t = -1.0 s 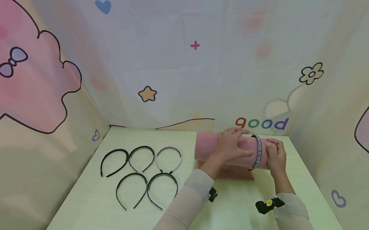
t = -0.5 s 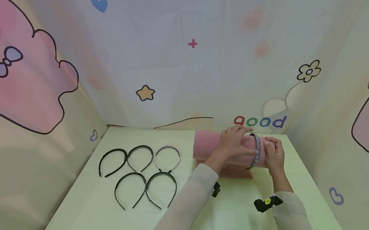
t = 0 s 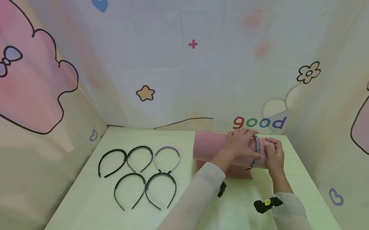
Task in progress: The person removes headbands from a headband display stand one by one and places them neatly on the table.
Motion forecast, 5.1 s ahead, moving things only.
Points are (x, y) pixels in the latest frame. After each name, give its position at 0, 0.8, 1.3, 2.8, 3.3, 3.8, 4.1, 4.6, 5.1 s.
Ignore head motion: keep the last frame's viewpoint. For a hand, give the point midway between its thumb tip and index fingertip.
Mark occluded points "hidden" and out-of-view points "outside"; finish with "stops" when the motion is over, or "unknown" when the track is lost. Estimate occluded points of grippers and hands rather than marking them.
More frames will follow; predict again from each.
black toothed headband with silver rhinestones: (258, 149) (256, 149) (252, 150) (238, 148) (235, 148) (228, 147) (225, 147) (219, 147) (213, 146)
left hand: (257, 141) (254, 145) (251, 144) (239, 144) (236, 143) (230, 143) (227, 143) (221, 141) (216, 142)

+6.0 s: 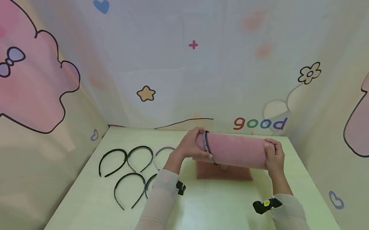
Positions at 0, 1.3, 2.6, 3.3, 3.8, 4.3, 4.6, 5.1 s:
black toothed headband with silver rhinestones: (206, 146) (203, 146) (196, 145) (190, 147) (184, 150) (181, 155) (179, 159) (174, 162)
left hand: (209, 141) (208, 141) (200, 140) (195, 143) (190, 146) (185, 150) (182, 152) (177, 156)

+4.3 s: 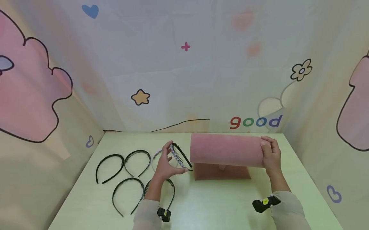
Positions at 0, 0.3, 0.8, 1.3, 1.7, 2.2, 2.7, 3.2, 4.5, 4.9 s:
black toothed headband with silver rhinestones: (179, 157) (177, 161) (172, 165) (162, 168) (151, 172) (131, 174) (119, 177) (112, 181) (94, 192) (94, 195)
left hand: (182, 152) (179, 154) (174, 159) (167, 163) (155, 167) (137, 168) (126, 170) (120, 173) (102, 183) (103, 186)

